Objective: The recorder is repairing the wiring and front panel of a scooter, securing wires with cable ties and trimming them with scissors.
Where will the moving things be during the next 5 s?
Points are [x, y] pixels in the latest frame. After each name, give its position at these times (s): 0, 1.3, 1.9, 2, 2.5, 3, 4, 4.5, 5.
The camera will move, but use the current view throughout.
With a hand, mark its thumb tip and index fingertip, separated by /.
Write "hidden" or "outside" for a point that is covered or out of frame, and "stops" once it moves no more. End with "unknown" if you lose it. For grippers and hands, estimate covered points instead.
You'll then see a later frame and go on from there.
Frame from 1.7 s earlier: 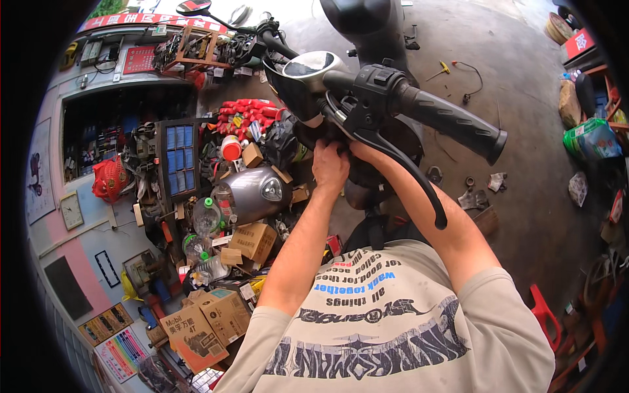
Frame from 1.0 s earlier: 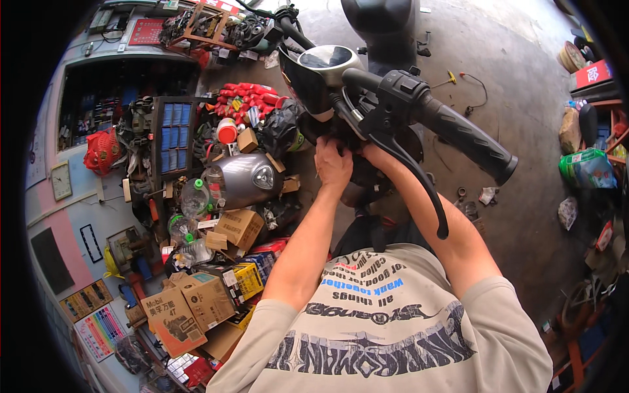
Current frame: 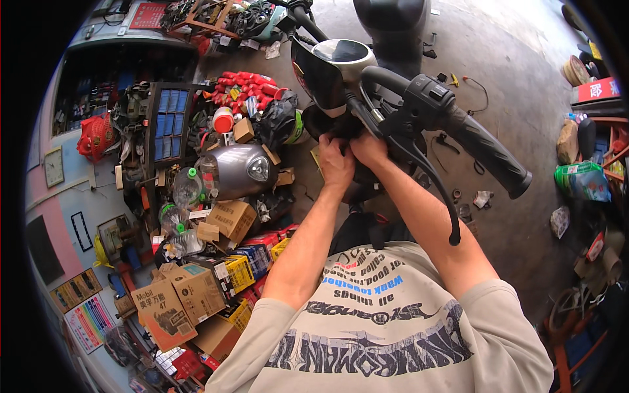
white cable tie: hidden [313, 151] hidden hidden hidden hidden [342, 149] [365, 166] hidden
left hand: [348, 146]/[345, 142] [357, 140]/[350, 133] [352, 145]/[348, 140] [352, 146]/[348, 142] [354, 144]/[350, 140] [352, 143]/[347, 139] [337, 159]/[340, 159] [347, 156]/[352, 155] [374, 144]/[377, 146]
right hand: [352, 140]/[357, 127] [356, 135]/[360, 128] [358, 139]/[362, 136] [358, 140]/[362, 138] [360, 141]/[362, 138] [352, 132]/[358, 130] [358, 157]/[356, 157] [369, 148]/[365, 149] [378, 149]/[380, 150]

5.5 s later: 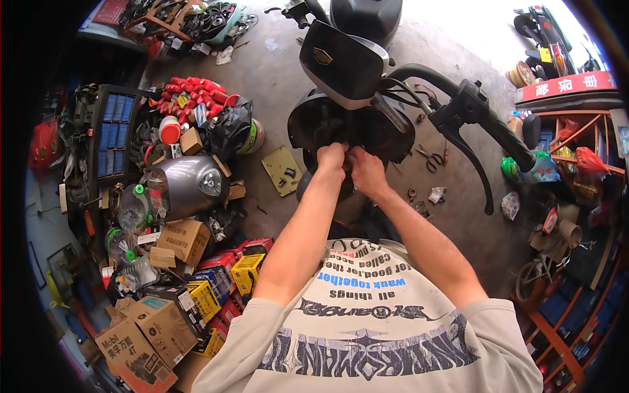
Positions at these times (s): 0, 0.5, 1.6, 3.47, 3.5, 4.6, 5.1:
white cable tie: hidden hidden hidden [366, 159] [366, 154] [322, 140] [309, 146]
left hand: [345, 144]/[345, 144] [334, 142]/[338, 141] [337, 143]/[341, 146] [358, 169]/[354, 146] [361, 172]/[356, 147] [342, 152]/[330, 143] [335, 147]/[326, 143]
right hand: [350, 157]/[350, 157] [340, 157]/[340, 155] [340, 161]/[339, 157] [369, 142]/[378, 122] [371, 141]/[379, 123] [357, 150]/[363, 131] [357, 148]/[362, 132]

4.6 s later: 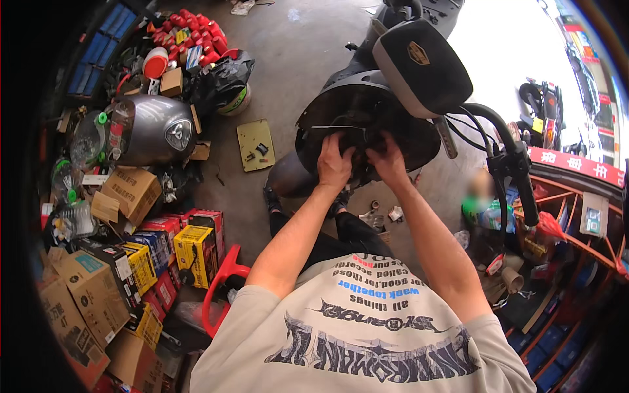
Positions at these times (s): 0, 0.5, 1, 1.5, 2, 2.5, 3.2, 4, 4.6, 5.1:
white cable tie: [337, 128] [322, 129] [302, 123] [326, 104] [302, 109] [313, 112] [333, 117] stops
left hand: [353, 148]/[345, 134] [347, 140]/[340, 132] [342, 132]/[339, 127] [354, 142]/[349, 118] [339, 134]/[338, 114] [358, 104]/[359, 88] [393, 111]/[386, 99] [403, 95]/[396, 85] [400, 94]/[398, 90] [405, 107]/[399, 100]
right hand: [369, 152]/[378, 135] [369, 150]/[379, 136] [385, 221]/[385, 217] [380, 237]/[379, 234] [381, 238]/[380, 234] [504, 205]/[501, 200] [535, 166]/[524, 172] [547, 170]/[532, 173] [541, 173]/[527, 178] [539, 178]/[526, 182]

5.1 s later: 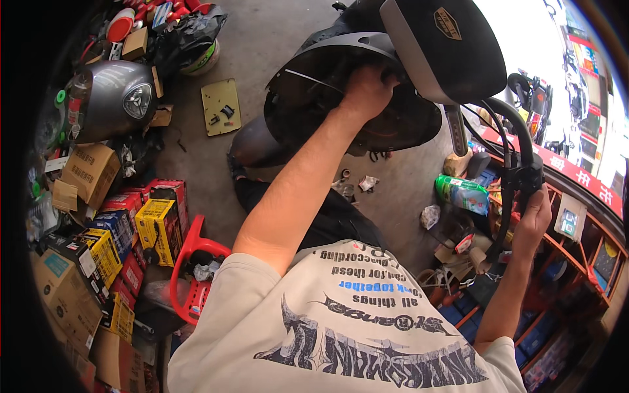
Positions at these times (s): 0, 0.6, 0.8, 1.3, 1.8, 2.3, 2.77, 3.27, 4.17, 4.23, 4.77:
left hand: [398, 78]/[391, 69] [397, 77]/[394, 69] [388, 80]/[381, 65] [254, 119]/[256, 104] [268, 152]/[273, 141] [301, 178]/[300, 163] [377, 168]/[386, 144] [543, 220]/[553, 206] unknown
right hand: [541, 188]/[525, 186] [536, 183]/[530, 176] [534, 179]/[531, 170] [479, 232]/[482, 226] [301, 289]/[299, 286] [371, 236]/[367, 232] [359, 248]/[356, 244] [397, 228]/[394, 225] [373, 157]/[375, 155] stops

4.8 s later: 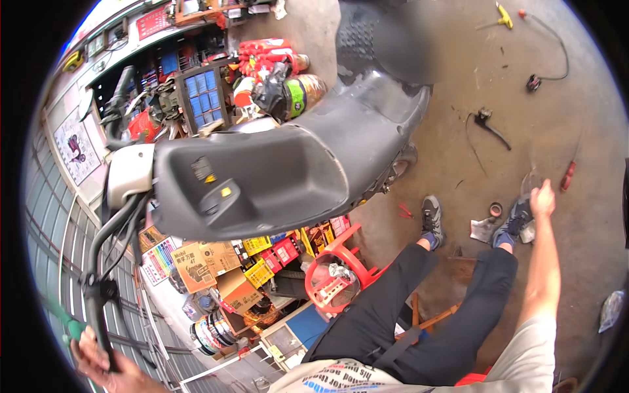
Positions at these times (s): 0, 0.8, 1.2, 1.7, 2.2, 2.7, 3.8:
white cable tie: [198, 192] [198, 192] [198, 192] [216, 172] [219, 184] [221, 196] [298, 229]
black-handled scissors: [534, 185] [427, 365] [270, 333] [225, 263] [231, 236] [232, 231] [261, 274]
right hand: [539, 188]/[545, 185] [431, 359]/[446, 350] [286, 343]/[297, 349] [229, 266]/[237, 268] [225, 230]/[233, 236] [227, 226]/[237, 231] [273, 278]/[283, 282]

